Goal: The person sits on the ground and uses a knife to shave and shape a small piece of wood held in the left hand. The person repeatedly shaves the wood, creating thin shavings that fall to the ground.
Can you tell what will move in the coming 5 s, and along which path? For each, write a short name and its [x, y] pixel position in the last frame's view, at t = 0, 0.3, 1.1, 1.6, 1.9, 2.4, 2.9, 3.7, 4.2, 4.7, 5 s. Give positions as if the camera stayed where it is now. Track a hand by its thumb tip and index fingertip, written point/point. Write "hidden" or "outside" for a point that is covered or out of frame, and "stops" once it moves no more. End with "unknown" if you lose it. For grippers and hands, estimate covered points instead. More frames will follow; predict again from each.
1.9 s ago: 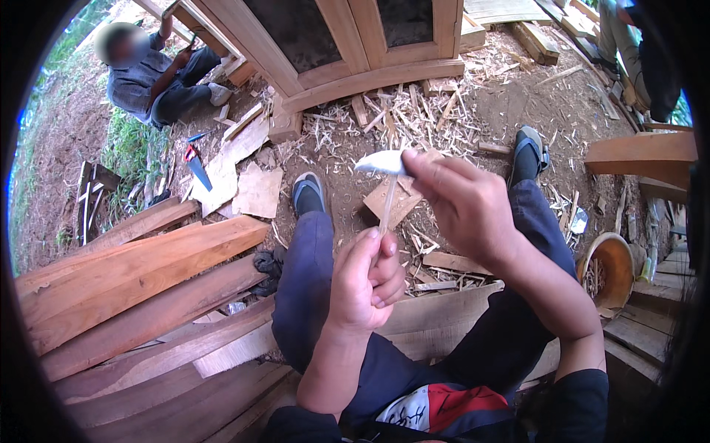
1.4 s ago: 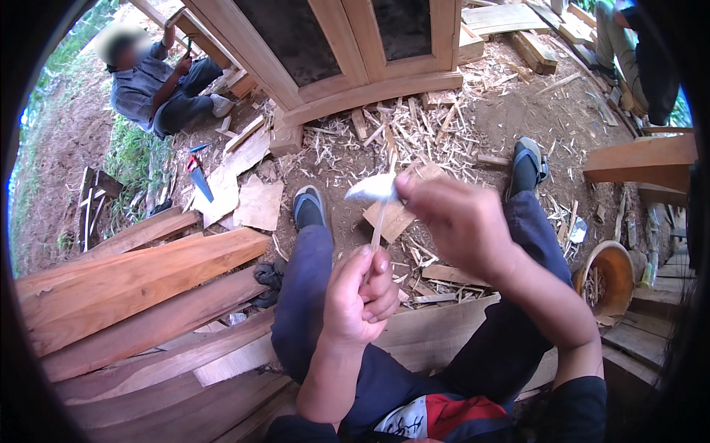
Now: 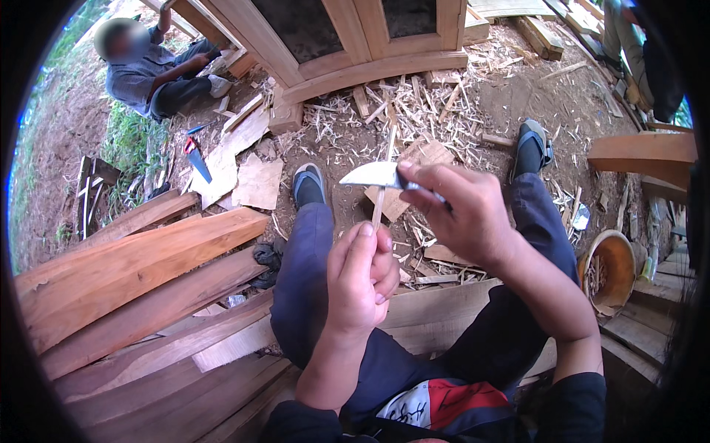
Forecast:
knife with wooden handle: [386, 175] [382, 181] [384, 173] [400, 143] [378, 186] [379, 182] [375, 183] [391, 171] [386, 181] [385, 181] [396, 155]
thin wooden stick: [380, 199] [381, 207] [377, 202] [380, 192] [380, 205] [375, 204] [366, 208] [380, 200] [378, 207] [384, 206] [384, 198]
left hand: [357, 224]/[382, 243] [360, 229]/[385, 248] [355, 224]/[377, 248] [354, 226]/[376, 250] [357, 226]/[377, 250] [354, 223]/[372, 247] [345, 226]/[371, 250] [362, 227]/[381, 252] stops
right hand: [406, 198]/[404, 174] [410, 194]/[407, 169] [414, 187]/[411, 163] [413, 181]/[416, 157] [410, 192]/[412, 171] [408, 195]/[409, 174] [400, 213]/[399, 189] [408, 201]/[408, 175] [410, 201]/[407, 180] [415, 189]/[415, 167] [413, 187]/[413, 164]

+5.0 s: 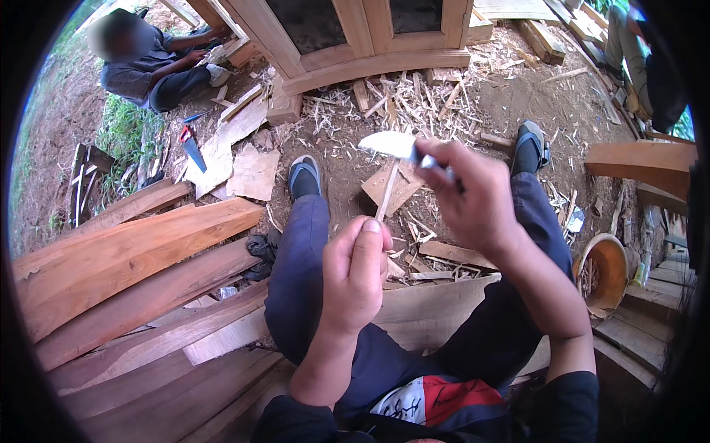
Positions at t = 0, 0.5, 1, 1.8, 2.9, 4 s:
knife with wooden handle: [403, 146] [406, 151] [400, 147] [380, 188] [398, 171] [398, 155]
thin wooden stick: [389, 188] [392, 189] [386, 183] [388, 170] [388, 193] [386, 187]
right hand: [418, 179]/[420, 156] [415, 184]/[420, 162] [411, 178]/[418, 159] [408, 197]/[408, 177] [424, 189]/[422, 169] [412, 190]/[413, 169]

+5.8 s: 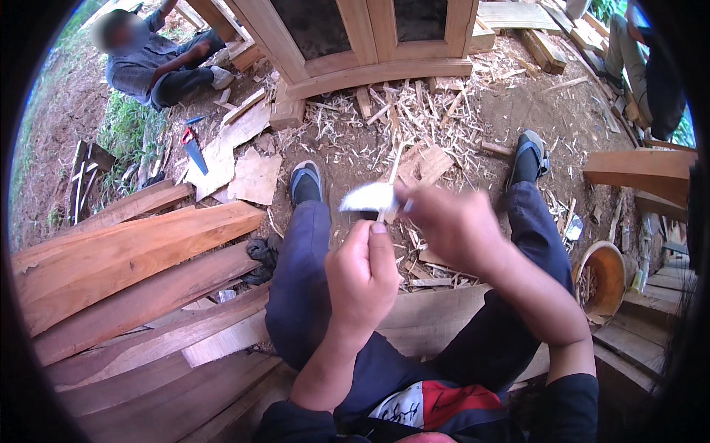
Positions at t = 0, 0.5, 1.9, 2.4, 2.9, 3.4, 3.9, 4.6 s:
knife with wooden handle: [379, 198] [398, 178] [381, 195] [386, 180] [396, 175] [401, 167] [403, 150] [394, 171]
thin wooden stick: [392, 179] [393, 195] [391, 177] [389, 198] stops
left hand: [382, 222]/[386, 238] [387, 226]/[386, 246] [383, 226]/[388, 249] [384, 228]/[392, 249] [384, 228]/[390, 248] [382, 229]/[383, 253] [384, 230]/[390, 252] [385, 228]/[388, 247]
right hand: [406, 211]/[405, 189] [411, 201]/[412, 184] [409, 204]/[410, 184] [410, 190]/[415, 173] [411, 193]/[414, 177] [413, 187]/[417, 172] [416, 167]/[420, 153] [408, 188]/[411, 168]

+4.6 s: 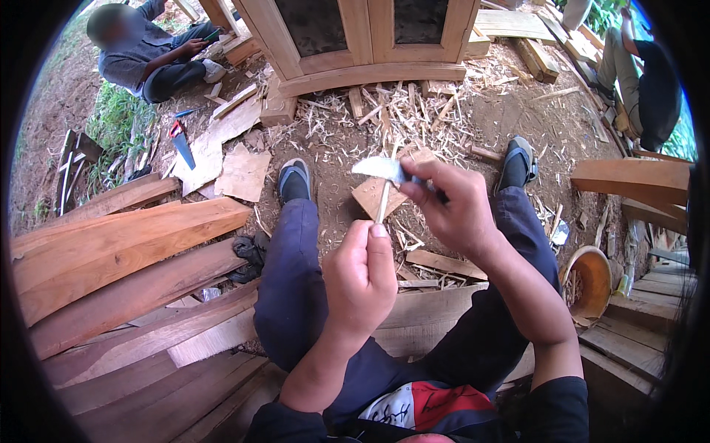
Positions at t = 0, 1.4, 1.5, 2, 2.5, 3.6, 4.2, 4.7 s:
knife with wooden handle: [390, 169] [455, 151] [449, 136] [467, 138] [468, 139] [365, 199] [364, 211] [367, 187]
thin wooden stick: [386, 193] [392, 179] [401, 184] [413, 199] [389, 172] [350, 160] [356, 159] [364, 160]
left hand: [381, 225]/[382, 245] [389, 230]/[387, 242] [391, 230]/[387, 239] [408, 234]/[398, 235] [371, 220]/[383, 244] [362, 220]/[370, 202] [363, 219]/[365, 201] [379, 227]/[376, 205]
right hand: [404, 186]/[407, 167] [446, 132]/[443, 124] [439, 141]/[436, 128] [439, 143]/[443, 120] [441, 150]/[447, 134] [399, 217]/[379, 191] [393, 231]/[373, 203] [406, 208]/[383, 175]

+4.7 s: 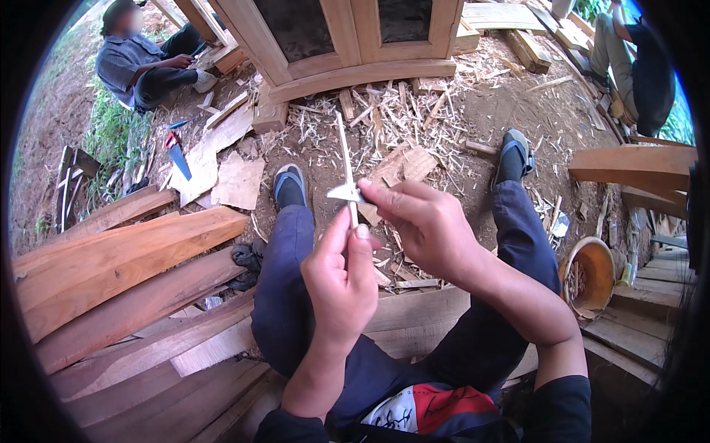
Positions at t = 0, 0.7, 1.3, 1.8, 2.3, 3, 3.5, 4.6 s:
knife with wooden handle: [352, 194] [345, 211] [412, 121] [346, 214] [349, 216] [345, 224] [356, 206] [352, 191]
thin wooden stick: [347, 166] [332, 157] [365, 176] [339, 165] [346, 166] [346, 173] [355, 173] [348, 169]
left hand: [366, 234]/[363, 211] [344, 221]/[354, 213] [366, 233]/[376, 223] [344, 227]/[367, 234] [344, 226]/[368, 235] [348, 228]/[369, 228] [354, 228]/[371, 226] [347, 226]/[368, 227]
right hand: [393, 212]/[367, 181] [384, 230]/[358, 202] [423, 163]/[410, 128] [394, 235]/[359, 206] [391, 232]/[359, 204] [379, 234]/[363, 206] [386, 220]/[367, 195] [389, 215]/[367, 185]

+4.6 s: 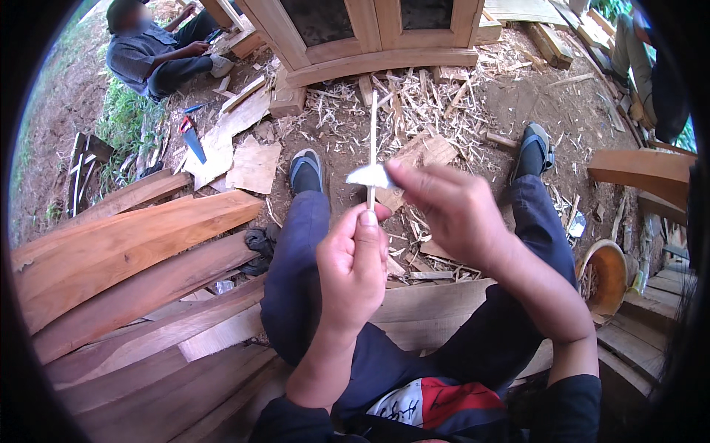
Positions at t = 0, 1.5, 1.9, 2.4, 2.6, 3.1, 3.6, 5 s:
knife with wooden handle: [376, 176] [397, 152] [415, 118] [408, 133] [429, 115] [399, 152] [465, 112] [459, 159]
thin wooden stick: [373, 153] [392, 169] [399, 166] [406, 163] [368, 156] [401, 175] [412, 168] [410, 181]
left hand: [369, 212]/[391, 215] [372, 218]/[394, 229] [376, 220]/[398, 229] [370, 219]/[396, 232] [345, 208]/[374, 234] [376, 211]/[382, 261] [385, 211]/[396, 257] [401, 218]/[415, 214]
right hand: [413, 203]/[392, 170] [430, 176]/[418, 145] [438, 158]/[423, 127] [439, 151]/[429, 120] [442, 152]/[434, 114] [429, 166]/[418, 126] [450, 114]/[443, 105] [444, 174]/[449, 135]

